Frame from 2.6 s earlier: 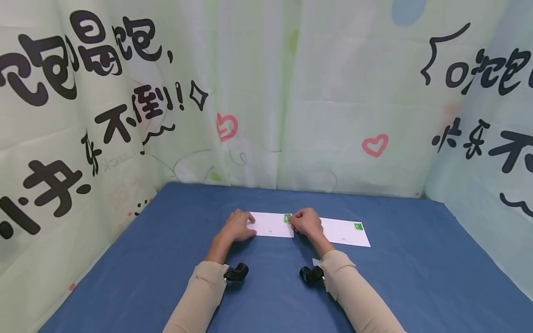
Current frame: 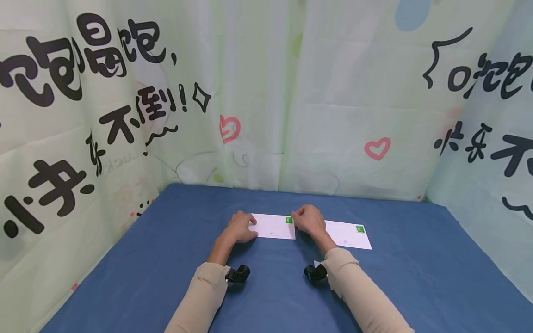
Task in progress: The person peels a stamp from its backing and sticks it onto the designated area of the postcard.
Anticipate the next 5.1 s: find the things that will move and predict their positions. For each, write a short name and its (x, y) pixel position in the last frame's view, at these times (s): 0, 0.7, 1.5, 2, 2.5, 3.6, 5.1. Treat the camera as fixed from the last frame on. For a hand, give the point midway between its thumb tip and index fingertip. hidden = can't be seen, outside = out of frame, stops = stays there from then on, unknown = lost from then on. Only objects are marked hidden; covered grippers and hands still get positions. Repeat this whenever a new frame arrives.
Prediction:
right hand: (301, 217) (296, 214) (288, 219) (286, 221) (286, 225) (283, 232) (288, 223)

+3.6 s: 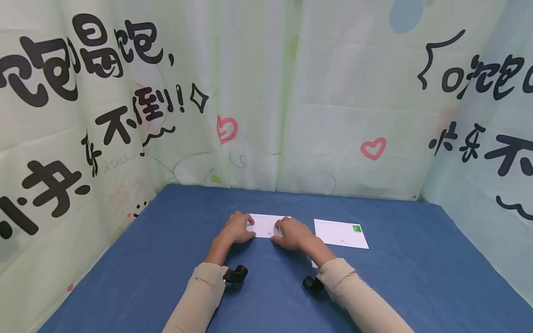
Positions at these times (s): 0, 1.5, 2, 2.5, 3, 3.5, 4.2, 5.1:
left hand: (262, 227) (262, 229) (262, 229) (262, 228) (262, 228) (263, 225) (270, 220) (287, 217)
right hand: (280, 232) (285, 223) (291, 219) (295, 215) (296, 212) (296, 212) (294, 215) (293, 222)

